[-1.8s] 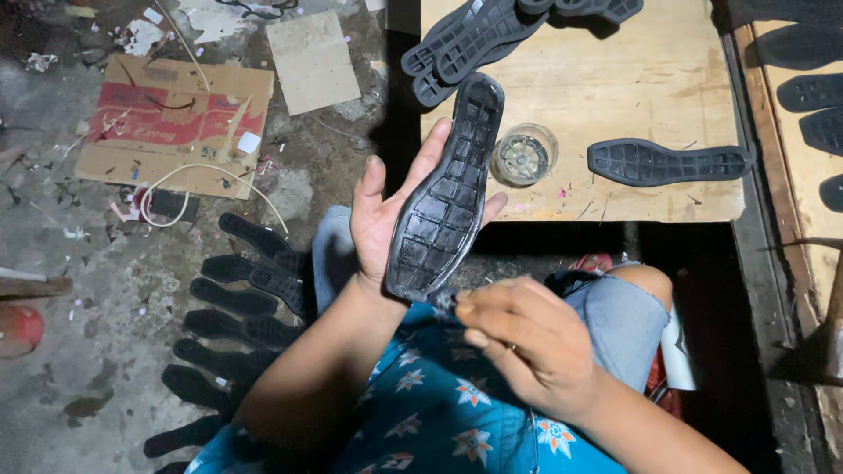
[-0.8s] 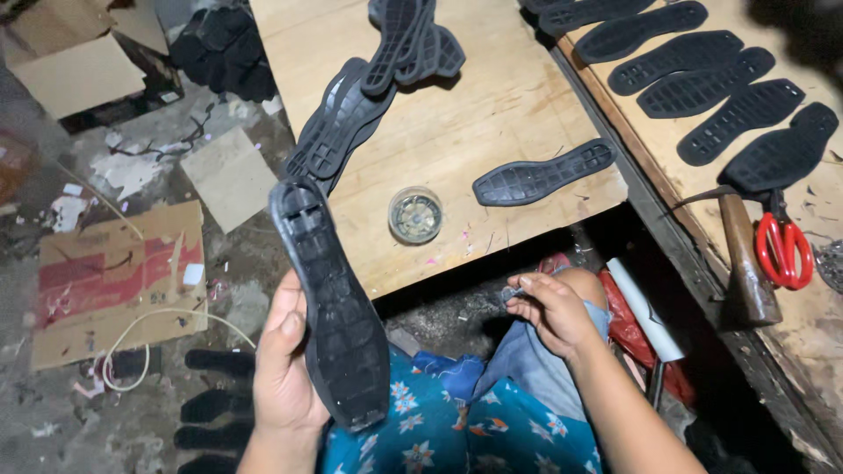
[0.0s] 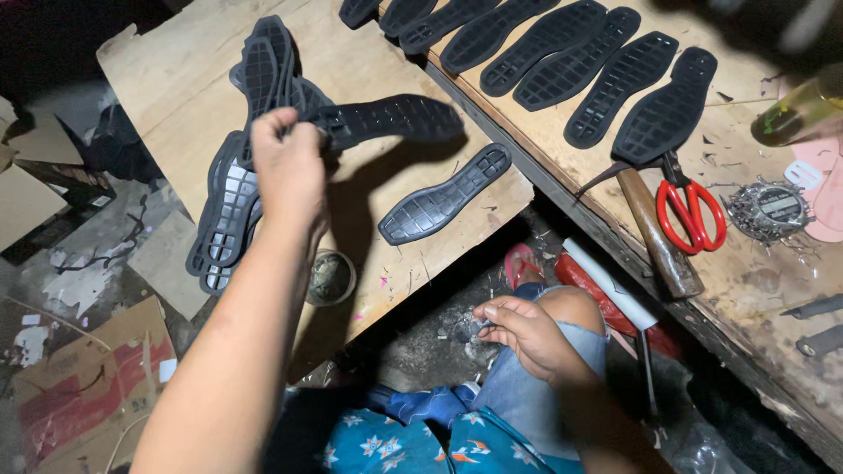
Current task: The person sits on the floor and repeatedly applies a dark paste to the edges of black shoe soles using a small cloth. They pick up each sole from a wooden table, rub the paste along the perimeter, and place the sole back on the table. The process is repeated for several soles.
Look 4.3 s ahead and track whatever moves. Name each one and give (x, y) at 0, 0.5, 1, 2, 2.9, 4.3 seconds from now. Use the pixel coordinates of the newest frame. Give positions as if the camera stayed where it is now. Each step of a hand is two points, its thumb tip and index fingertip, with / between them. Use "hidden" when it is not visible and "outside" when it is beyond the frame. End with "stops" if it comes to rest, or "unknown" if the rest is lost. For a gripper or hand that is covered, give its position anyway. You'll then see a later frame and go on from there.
black rubber shoe sole: (382, 121) (416, 156) (430, 155) stops
black rubber shoe sole: (233, 215) (233, 215) (233, 215) (115, 365) outside outside
small grey cloth applicator: (477, 323) (477, 322) (472, 319) (449, 325) (290, 298) (236, 425)
left hand: (312, 123)/(298, 100) (364, 185)/(366, 174) (368, 181)/(354, 160) (25, 410)/outside outside outside/(215, 465)
right hand: (492, 310)/(480, 314) (489, 307)/(477, 311) (485, 303)/(476, 306) (464, 309)/(452, 309) (306, 298)/(296, 288) (269, 430)/(264, 417)

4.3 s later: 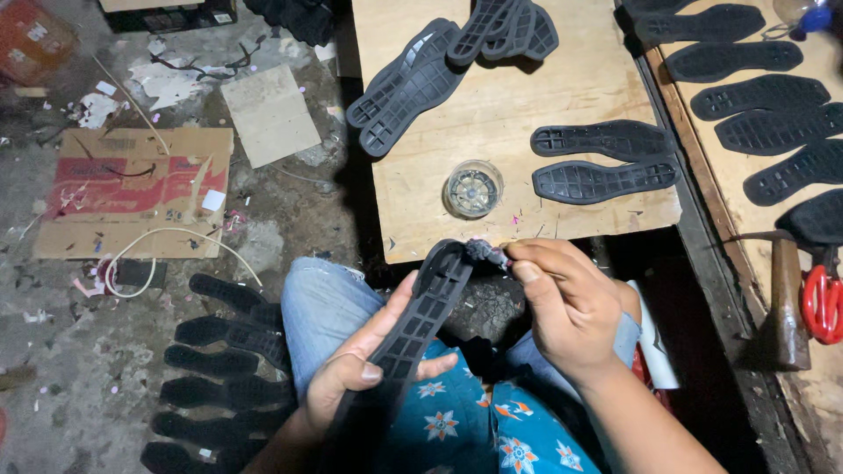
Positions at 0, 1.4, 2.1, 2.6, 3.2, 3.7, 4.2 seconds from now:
black rubber shoe sole: (402, 349) (414, 277) (423, 253) (443, 272) (445, 274) (441, 280) (429, 297)
small grey cloth applicator: (486, 254) (438, 352) (443, 331) (420, 369) (416, 350) (400, 354) (438, 295)
left hand: (373, 372)/(422, 279) (360, 293)/(428, 205) (390, 251)/(428, 184) (422, 250)/(457, 205) (429, 266)/(457, 213) (374, 236)/(461, 210) (358, 268)/(452, 215)
right hand: (522, 270)/(514, 260) (485, 340)/(474, 336) (470, 352)/(464, 338) (453, 372)/(445, 355) (451, 354)/(445, 338) (450, 384)/(424, 359) (465, 337)/(454, 310)

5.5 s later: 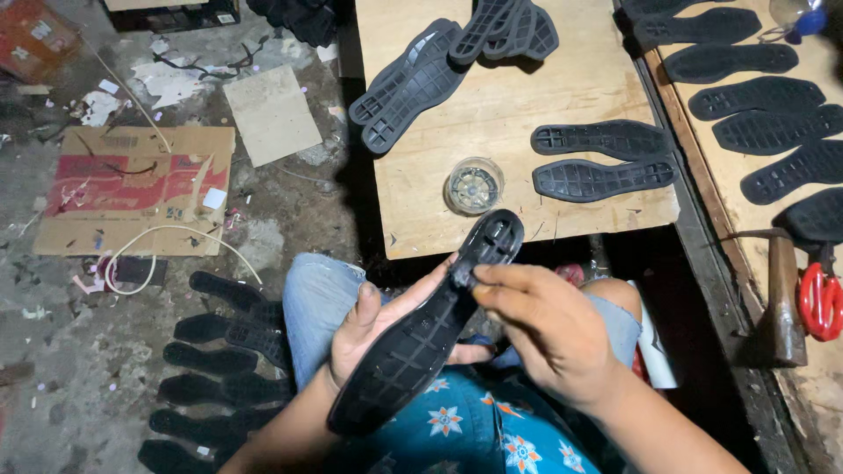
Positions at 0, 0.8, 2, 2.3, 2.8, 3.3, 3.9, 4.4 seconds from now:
black rubber shoe sole: (424, 327) (407, 242) (434, 271) (422, 289) (410, 342) (417, 358) (405, 331) (408, 311)
small grey cloth applicator: (464, 276) (401, 344) (405, 349) (418, 348) (502, 259) (506, 264) (469, 327) (441, 344)
left hand: (361, 284)/(469, 260) (343, 205)/(397, 176) (369, 234)/(449, 201) (388, 248)/(448, 210) (391, 310)/(452, 268) (399, 320)/(464, 283) (367, 293)/(436, 261) (358, 271)/(436, 244)
right hand: (506, 297)/(498, 278) (434, 396)/(416, 362) (448, 352)/(440, 335) (464, 346)/(456, 332) (532, 300)/(530, 283) (534, 293)/(532, 275) (510, 340)/(508, 321) (468, 372)/(469, 354)

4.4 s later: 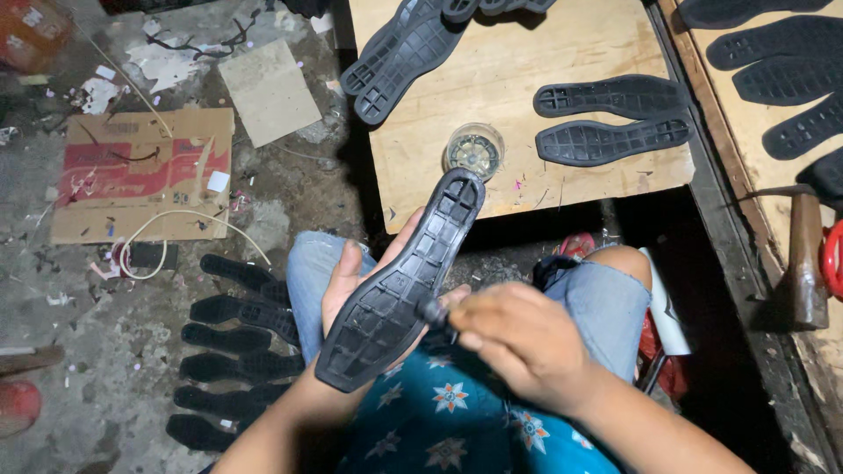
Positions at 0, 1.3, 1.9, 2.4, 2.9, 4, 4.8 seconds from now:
black rubber shoe sole: (402, 280) (468, 203) (615, 15) (557, 32) (634, 54) (593, 48) (593, 48)
black rubber shoe sole: (410, 58) (410, 58) (410, 58) (410, 58) (410, 58) (425, 31) (273, 335)
small grey cloth applicator: (433, 311) (610, 243) (624, 237) (624, 233) (625, 228) (622, 218) (478, 142)
left hand: (349, 242)/(430, 212) (528, 140)/(531, 137) outside outside (701, 10)/(701, 15) (412, 82)/(402, 37) (144, 276)/(230, 245)
right hand: (462, 338)/(461, 320) (640, 242)/(624, 237) (654, 237)/(639, 231) (652, 230)/(632, 225) (652, 228)/(641, 222) (652, 216)/(636, 207) (493, 146)/(492, 137)

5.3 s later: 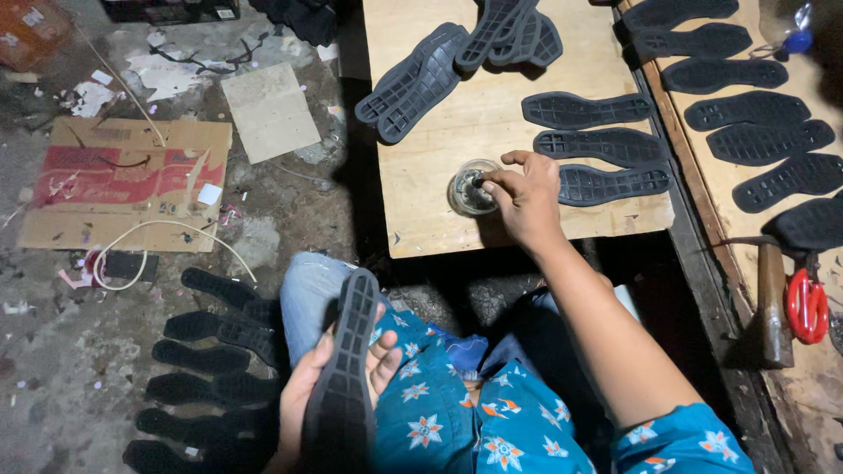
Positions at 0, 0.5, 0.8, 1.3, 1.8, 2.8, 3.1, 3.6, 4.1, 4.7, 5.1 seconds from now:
black rubber shoe sole: (342, 379) (389, 325) (408, 333) (404, 342) (401, 339) (413, 305) (422, 276) (424, 241) (425, 236) (443, 262) (451, 261)
small grey cloth applicator: (481, 184) (471, 230) (458, 245) (482, 242) (482, 249) (465, 289) (450, 301) (435, 333) (429, 335) (418, 333) (422, 329)
left hand: (325, 332)/(365, 301) (367, 331)/(403, 257) (392, 341)/(426, 262) (391, 356)/(418, 271) (378, 347)/(422, 272) (379, 305)/(451, 247) (386, 281)/(440, 220) (381, 255)/(431, 183) (386, 234)/(423, 178) (421, 246)/(449, 208) (416, 239)/(461, 204)
right hand: (487, 190)/(488, 180) (515, 233)/(503, 223) (491, 265)/(484, 250) (515, 249)/(508, 240) (518, 269)/(512, 259) (491, 293)/(485, 286) (481, 316)/(475, 309) (480, 318)/(467, 310) (467, 338)/(462, 323) (454, 370)/(442, 343) (468, 358)/(447, 336)

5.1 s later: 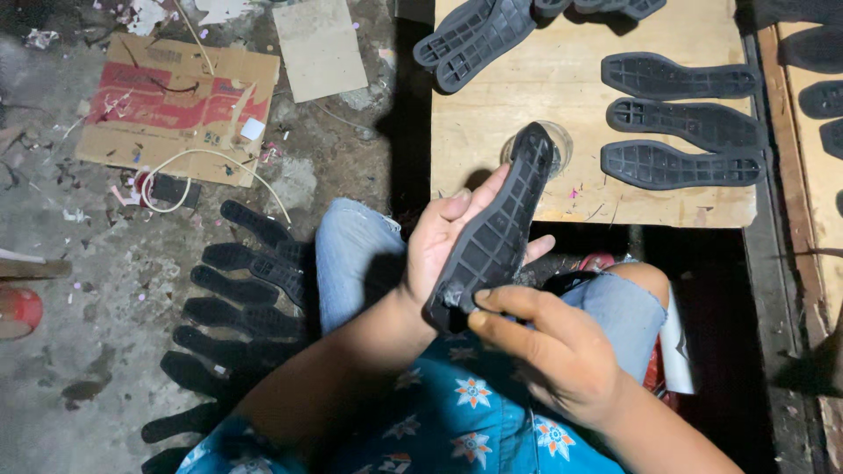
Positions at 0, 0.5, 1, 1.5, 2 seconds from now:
black rubber shoe sole: (491, 228) (501, 237) (473, 251) (477, 276) (478, 289)
small grey cloth applicator: (456, 298) (487, 260) (525, 254) (479, 265) (537, 218)
left hand: (461, 198)/(517, 165) (427, 192)/(524, 172) (395, 194)/(523, 190) (423, 213)/(517, 203) (430, 228)/(522, 226)
right hand: (502, 337)/(484, 310) (511, 314)/(500, 283) (533, 302)/(526, 277) (513, 299)/(505, 276) (555, 271)/(547, 246)

